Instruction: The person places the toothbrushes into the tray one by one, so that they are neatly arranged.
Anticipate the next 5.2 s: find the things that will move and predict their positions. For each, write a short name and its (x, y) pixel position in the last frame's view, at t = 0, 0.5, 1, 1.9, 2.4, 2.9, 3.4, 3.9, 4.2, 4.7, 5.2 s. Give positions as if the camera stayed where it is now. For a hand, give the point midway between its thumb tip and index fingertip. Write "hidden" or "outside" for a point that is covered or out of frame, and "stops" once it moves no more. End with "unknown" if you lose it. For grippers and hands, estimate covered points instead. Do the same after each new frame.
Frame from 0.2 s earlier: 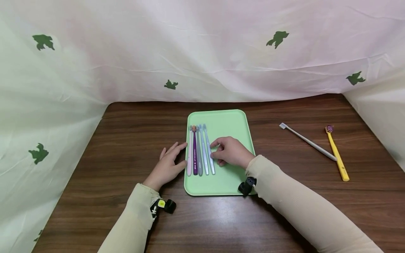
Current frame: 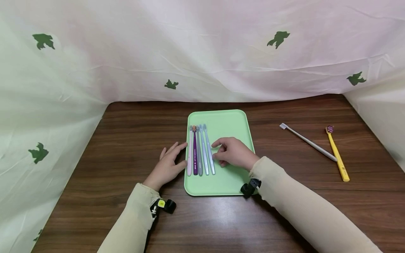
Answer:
right hand: (215, 153) (223, 153) (235, 154) (262, 152) (278, 153) (296, 156) (310, 150) (318, 144) (319, 143) (313, 147) (311, 149)

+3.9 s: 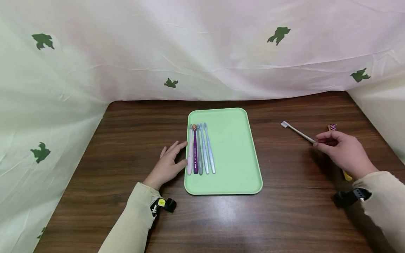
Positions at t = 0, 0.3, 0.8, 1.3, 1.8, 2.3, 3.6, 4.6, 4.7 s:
gray toothbrush: (311, 140) (311, 139) (307, 141) (306, 144) (298, 144) (286, 143) (241, 143) (221, 146) (220, 146)
right hand: (320, 143) (321, 142) (315, 146) (313, 147) (304, 148) (293, 148) (246, 147) (226, 149) (224, 149)

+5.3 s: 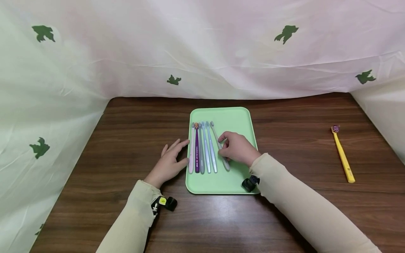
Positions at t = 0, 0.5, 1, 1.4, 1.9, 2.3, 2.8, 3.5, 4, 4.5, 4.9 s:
right hand: (223, 149) (219, 150) (219, 151) (219, 149) (229, 145) (242, 146) (261, 148) (274, 158) (276, 156) (278, 153) (294, 146)

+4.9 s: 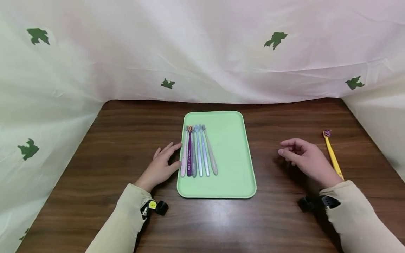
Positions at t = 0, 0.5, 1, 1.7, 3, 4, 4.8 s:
yellow toothbrush: (333, 157) (333, 157) (335, 158) (335, 158) (307, 148) (266, 146) (237, 148)
right hand: (285, 149) (310, 144) (335, 146) (342, 153) (310, 141) (267, 141) (238, 143)

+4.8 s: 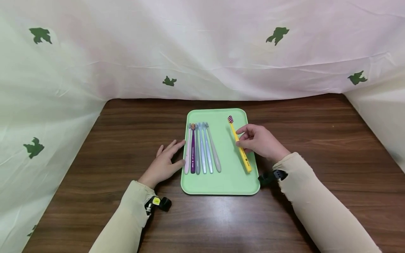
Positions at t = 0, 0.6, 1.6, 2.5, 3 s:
yellow toothbrush: (239, 145) (229, 144) (221, 144) stops
right hand: (241, 140) (229, 139) (220, 141) (223, 143) (230, 147)

